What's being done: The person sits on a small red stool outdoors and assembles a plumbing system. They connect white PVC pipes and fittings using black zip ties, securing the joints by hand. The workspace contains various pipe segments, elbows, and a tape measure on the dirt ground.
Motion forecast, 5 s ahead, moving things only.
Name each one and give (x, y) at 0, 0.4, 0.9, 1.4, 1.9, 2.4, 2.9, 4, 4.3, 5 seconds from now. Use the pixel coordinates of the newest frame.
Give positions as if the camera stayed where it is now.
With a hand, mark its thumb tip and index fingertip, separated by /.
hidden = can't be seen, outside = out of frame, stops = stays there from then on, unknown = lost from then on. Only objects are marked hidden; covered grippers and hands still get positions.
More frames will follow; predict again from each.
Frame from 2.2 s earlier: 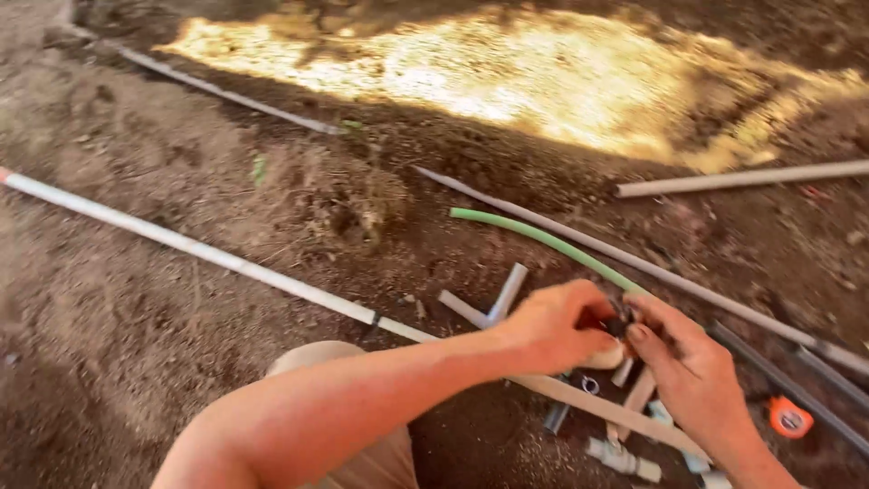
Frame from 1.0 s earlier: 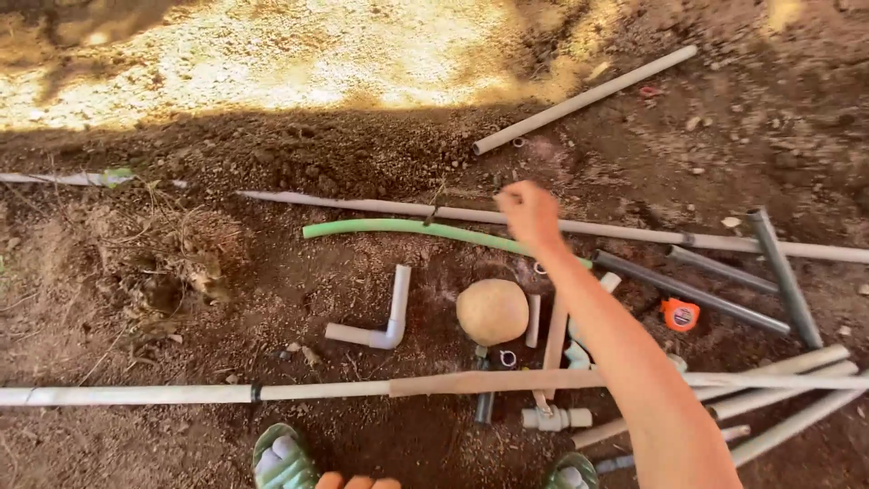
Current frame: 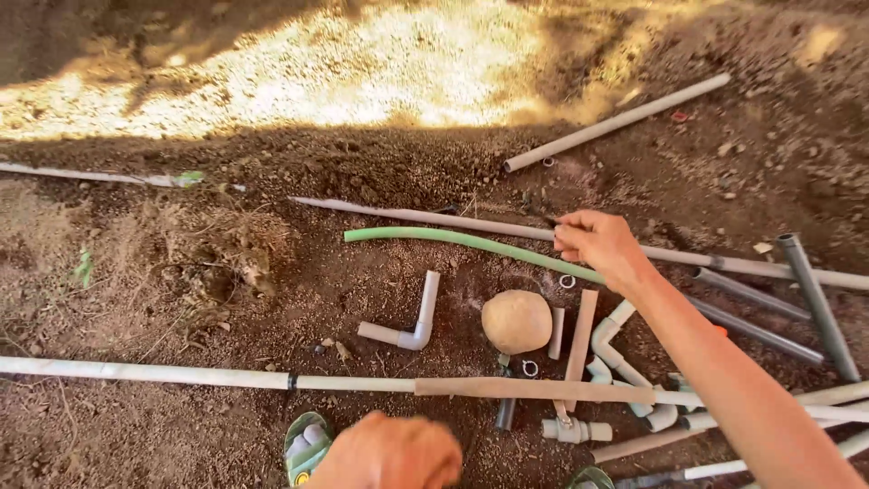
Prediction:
long black rubber strip: (554, 221) (515, 383) (509, 397) (514, 380) (511, 380) (517, 381) (511, 407) (498, 407) (508, 405) (518, 377)
left hand: (433, 480)/outside (475, 395)/(467, 384) (501, 411)/(507, 386) (485, 392)/(488, 377) (488, 395)/(489, 375) (476, 376)/(478, 350) (489, 396)/(497, 369) (484, 384)/(488, 361) (504, 397)/(507, 381) (509, 396)/(500, 391)
right hand: (557, 229)/(555, 233) (568, 395)/(558, 370) (529, 399)/(512, 388) (546, 391)/(534, 370) (535, 390)/(516, 381) (555, 382)/(545, 378) (533, 386)/(519, 356) (510, 431)/(505, 427) (493, 426)/(488, 395) (531, 387)/(527, 377)

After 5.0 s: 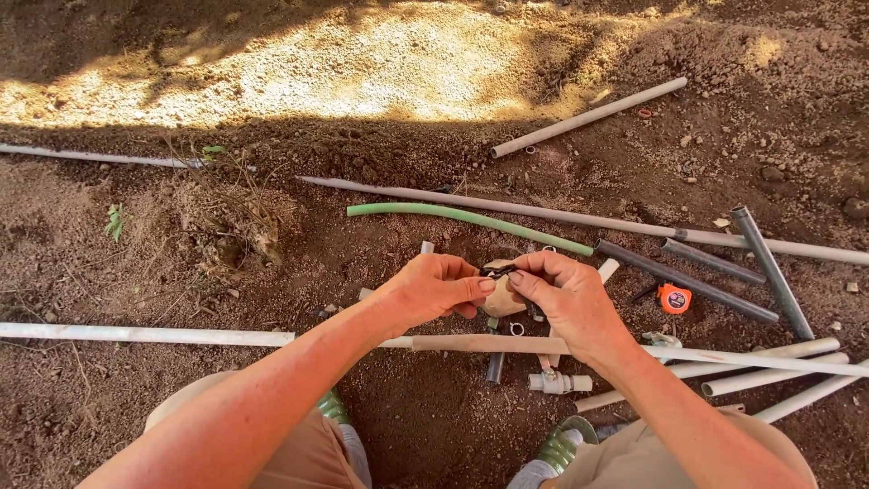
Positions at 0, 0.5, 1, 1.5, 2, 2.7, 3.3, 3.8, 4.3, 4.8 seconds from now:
long black rubber strip: (498, 272) (495, 280) (507, 279) (511, 294) (510, 296) (518, 296) (517, 301) (519, 306) (507, 270) (527, 283)
left hand: (491, 286)/(485, 292) (490, 293)/(484, 296) (488, 276)/(483, 261) (498, 289)/(503, 283) (494, 286)/(501, 286) (507, 300)/(511, 296) (500, 295)/(505, 296) (504, 303)/(509, 300) (492, 274)/(495, 270) (506, 293)/(510, 294)
right hand: (508, 274)/(505, 270) (506, 289)/(500, 285) (523, 291)/(521, 288) (528, 301)/(519, 294) (524, 306)/(516, 304) (521, 304)/(519, 300) (526, 310)/(522, 307) (530, 310)/(526, 310) (524, 292)/(527, 296) (513, 300)/(516, 304)

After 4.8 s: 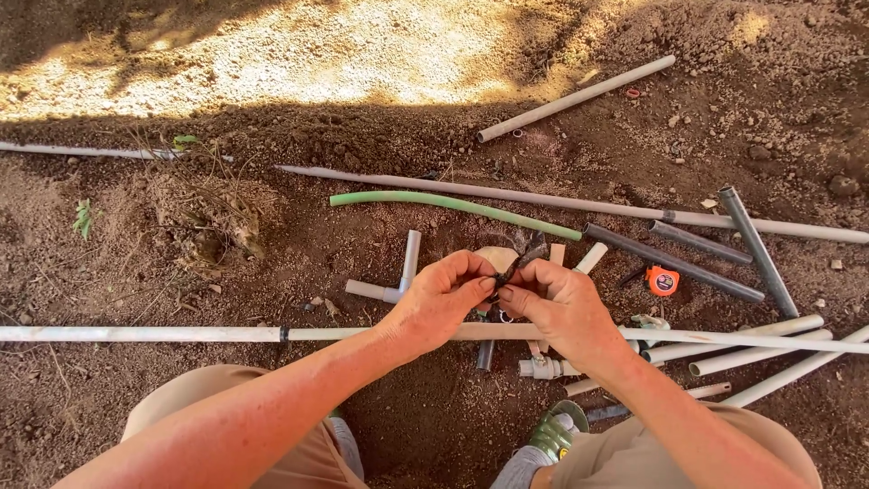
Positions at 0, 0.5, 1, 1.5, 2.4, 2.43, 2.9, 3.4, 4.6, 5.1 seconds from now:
long black rubber strip: (512, 270) (516, 271) (505, 278) (487, 262) (477, 261) (477, 261) (484, 266) (478, 255) (481, 264) (484, 248)
left hand: (490, 281)/(495, 282) (502, 287)/(501, 279) (499, 276)/(500, 274) (488, 267)/(486, 262) (505, 273)/(503, 268) (507, 274)/(506, 270) (506, 279)/(509, 274) (487, 263)/(491, 261) (485, 274)/(489, 278) (468, 246)/(475, 251)
right hand: (498, 288)/(501, 292) (503, 307)/(503, 313) (517, 282)/(517, 282) (516, 293)/(516, 286) (515, 287)/(504, 285) (513, 288)/(505, 285) (514, 285)/(509, 288) (532, 274)/(531, 275) (515, 281)/(506, 279) (555, 249)/(552, 250)

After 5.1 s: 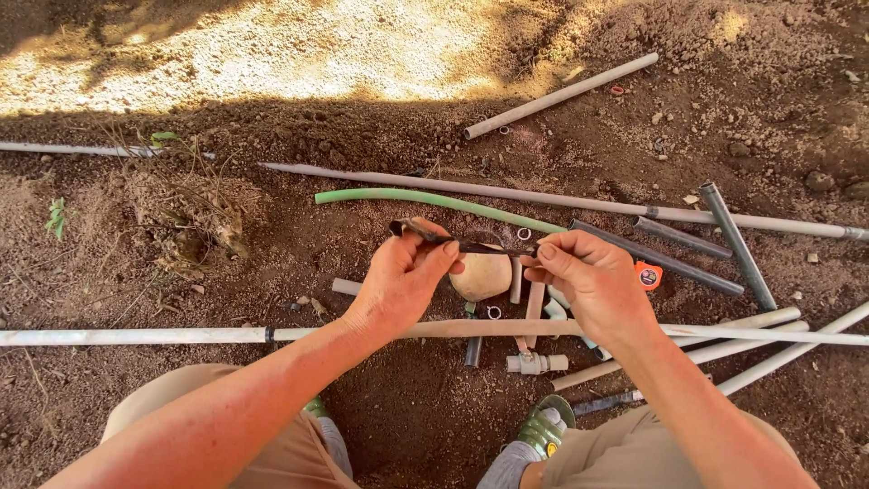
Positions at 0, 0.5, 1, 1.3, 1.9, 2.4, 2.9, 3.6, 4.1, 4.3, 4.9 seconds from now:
long black rubber strip: (468, 246) (501, 263) (511, 279) (505, 281) (509, 271) (513, 284) (506, 292) (522, 283) (511, 290) (496, 315) (486, 345)
left hand: (452, 244)/(460, 249) (469, 295)/(474, 292) (494, 265)/(499, 243) (509, 297)/(501, 259) (494, 278)/(500, 278) (497, 285)/(501, 289) (495, 305)/(497, 297) (498, 302)/(501, 293) (471, 298)/(486, 285) (485, 321)/(481, 272) (476, 355)/(474, 321)
right hand: (540, 247)/(537, 247) (577, 227)/(573, 230) (547, 256)/(540, 264) (522, 269)/(516, 277) (543, 257)/(516, 284) (507, 292)/(505, 281) (533, 263)/(530, 274) (554, 251)/(551, 262) (553, 255)/(554, 259) (501, 302)/(502, 293) (490, 329)/(490, 326)

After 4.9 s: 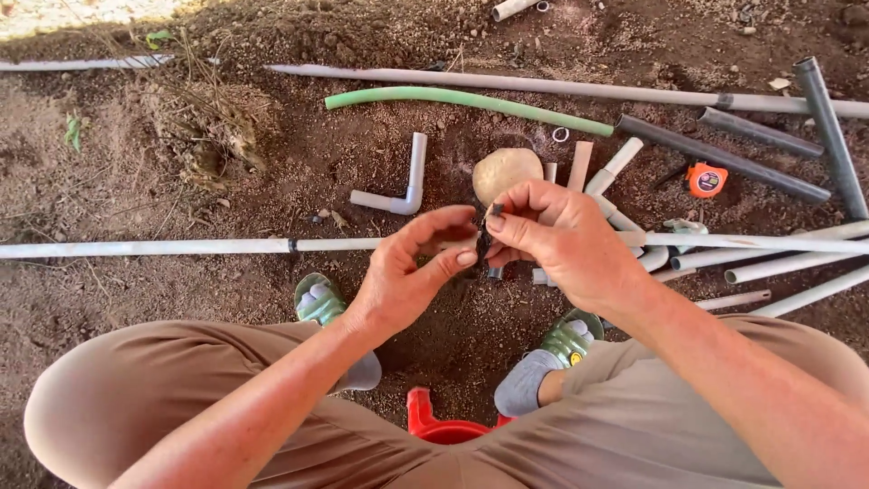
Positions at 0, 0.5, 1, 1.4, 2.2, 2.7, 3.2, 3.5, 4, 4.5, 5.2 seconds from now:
long black rubber strip: (483, 240) (464, 251) (432, 232) (436, 225) (451, 212) (430, 215) (425, 225) (422, 224) (429, 222) (424, 225) (431, 226)
left hand: (470, 249)/(471, 215) (454, 273)/(457, 261) (437, 255)/(434, 241) (432, 251)/(430, 256) (420, 241)/(420, 229) (436, 228)/(425, 207) (421, 223)/(426, 225) (413, 224)/(418, 227) (429, 228)/(426, 217) (427, 227)/(426, 226) (429, 231)/(427, 230)
right hand: (488, 222)/(490, 220) (470, 218)/(477, 221) (438, 203)/(449, 203) (456, 183)/(466, 186) (487, 159)/(497, 159) (431, 201)/(439, 199) (427, 208)/(434, 202) (434, 203)/(434, 191) (434, 221)/(434, 205) (423, 230)/(421, 213) (431, 216)/(435, 212)

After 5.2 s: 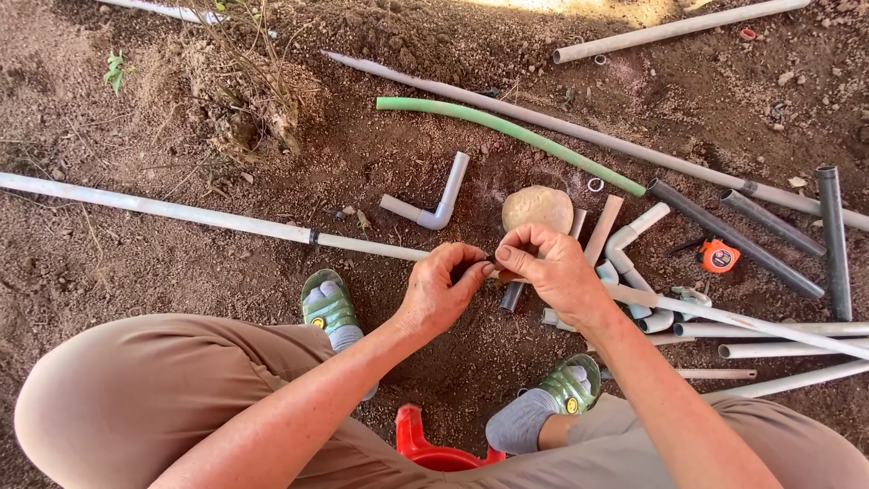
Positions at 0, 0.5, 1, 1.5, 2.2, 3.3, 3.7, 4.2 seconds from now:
long black rubber strip: (490, 259) (498, 260) (495, 254) (498, 247) (504, 247) (471, 251) (439, 220) (399, 274)
left hand: (487, 264)/(483, 261) (490, 273)/(488, 275) (491, 267)/(489, 268) (491, 265)/(487, 265) (496, 270)/(488, 261) (481, 257)/(479, 250) (438, 223)/(445, 233) (394, 266)/(407, 278)
right hand: (494, 250)/(496, 246) (504, 241)/(510, 247) (512, 230)/(507, 253) (505, 241)/(500, 253) (514, 233)/(514, 246) (464, 254)/(464, 262) (451, 272)/(448, 263) (441, 279)/(438, 252)

